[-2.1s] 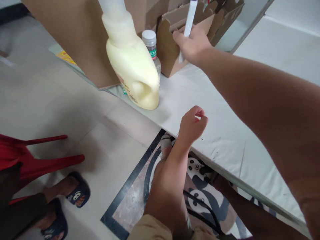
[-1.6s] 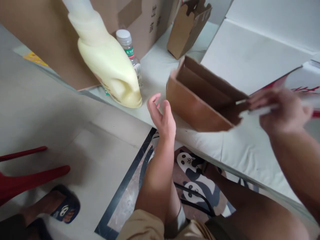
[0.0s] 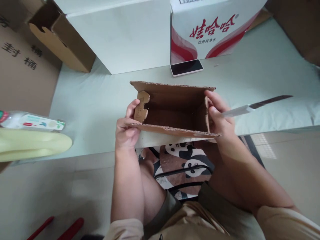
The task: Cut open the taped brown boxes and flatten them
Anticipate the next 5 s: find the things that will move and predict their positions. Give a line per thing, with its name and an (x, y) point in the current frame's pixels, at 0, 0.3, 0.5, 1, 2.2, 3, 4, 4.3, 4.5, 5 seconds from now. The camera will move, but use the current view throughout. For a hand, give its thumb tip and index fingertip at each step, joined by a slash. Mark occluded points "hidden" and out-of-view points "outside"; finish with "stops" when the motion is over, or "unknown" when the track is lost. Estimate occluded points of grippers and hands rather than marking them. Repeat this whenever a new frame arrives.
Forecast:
brown cardboard box: (173, 112) (174, 115) (175, 117) (172, 116) (165, 104) (170, 103) (171, 101) (171, 102) (163, 109) hidden
white utility knife: (247, 109) (239, 107) (234, 105) (251, 111) (221, 117) (244, 109) (237, 154) (235, 103) (202, 104) (202, 107)
left hand: (137, 130)/(137, 125) (139, 130)/(138, 126) (141, 121)/(141, 111) (138, 112)/(140, 105) (151, 118)/(151, 104) (170, 119)/(174, 104) (168, 120)/(171, 107) (163, 120)/(168, 110) (151, 123)/(155, 118) unknown

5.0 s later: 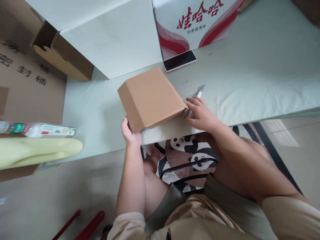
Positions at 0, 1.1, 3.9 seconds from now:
brown cardboard box: hidden (160, 96) (167, 103)
right hand: (185, 117)/(181, 106) (191, 99)/(192, 108) (210, 83)/(187, 88)

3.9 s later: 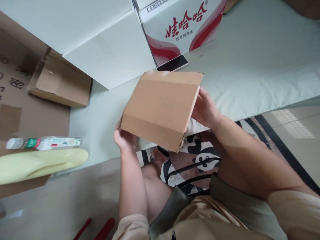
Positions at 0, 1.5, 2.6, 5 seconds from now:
brown cardboard box: (161, 108) outside hidden hidden
brown cardboard box: (61, 81) (61, 81) (61, 81) (100, 93)
white utility knife: hidden (190, 103) (174, 112) (75, 110)
left hand: (120, 123)/(123, 118) (132, 121)/(133, 121) (120, 133)/(117, 135) (90, 148)/(88, 150)
right hand: (198, 86)/(179, 91) outside/(313, 34) (178, 113)/(182, 112) (80, 108)/(90, 110)

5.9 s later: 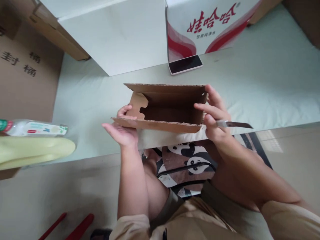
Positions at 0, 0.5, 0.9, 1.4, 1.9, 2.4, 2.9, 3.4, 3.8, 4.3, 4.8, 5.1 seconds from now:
brown cardboard box: (162, 109) (162, 108) (164, 110) (174, 107) (171, 108) (172, 112) (157, 97) (146, 92) (165, 100) (150, 112) (155, 109) (155, 109)
white utility knife: (226, 124) (217, 124) (218, 125) (222, 118) (224, 118) (225, 118) (217, 113) (188, 126) (205, 125) (195, 127) (201, 105) (206, 104)
left hand: (97, 124)/(131, 121) (95, 122)/(128, 110) (98, 122)/(130, 111) (143, 124)/(137, 108) (138, 117)/(137, 111) (141, 118)/(140, 104) (116, 113)/(120, 107) (123, 115)/(140, 109) (152, 116)/(156, 117) (145, 128)/(149, 108) (149, 124)/(150, 105) (151, 124)/(151, 105)
right hand: (205, 120)/(191, 108) (203, 119)/(189, 108) (204, 120)/(200, 99) (206, 114)/(200, 94) unknown

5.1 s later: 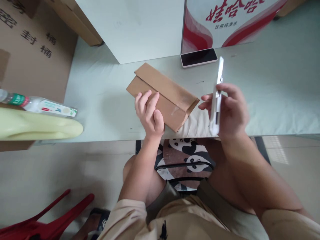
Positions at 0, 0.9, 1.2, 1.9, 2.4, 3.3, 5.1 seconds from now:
brown cardboard box: (163, 97) (164, 97) (163, 96) (164, 97) (165, 98) (158, 99) (167, 106)
white utility knife: (217, 97) (206, 138) (202, 139) (219, 139) (232, 133) (202, 107) hidden
left hand: (157, 113)/(159, 94) (156, 111)/(159, 95) (155, 110)/(159, 94) (156, 110)/(159, 94) (157, 109)/(156, 95) (120, 115)/(135, 111) unknown
right hand: (221, 98)/(214, 90) (188, 127)/(187, 128) (187, 129)/(184, 129) (199, 125)/(197, 129) (212, 123)/(206, 122) (203, 114)/(200, 101) (227, 98)/(221, 110)

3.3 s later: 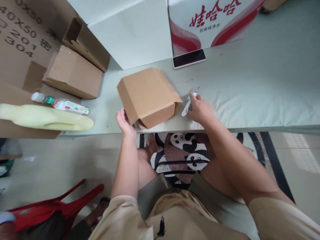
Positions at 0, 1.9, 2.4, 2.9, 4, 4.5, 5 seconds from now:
brown cardboard box: (149, 97) (155, 103) (159, 117) (164, 117) (146, 93) (189, 97) hidden
right hand: (190, 110)/(188, 98) (199, 92)/(198, 104) (181, 97)/(183, 95) (184, 96)/(182, 95) (175, 104)/(179, 106) (214, 122)/(223, 129) unknown

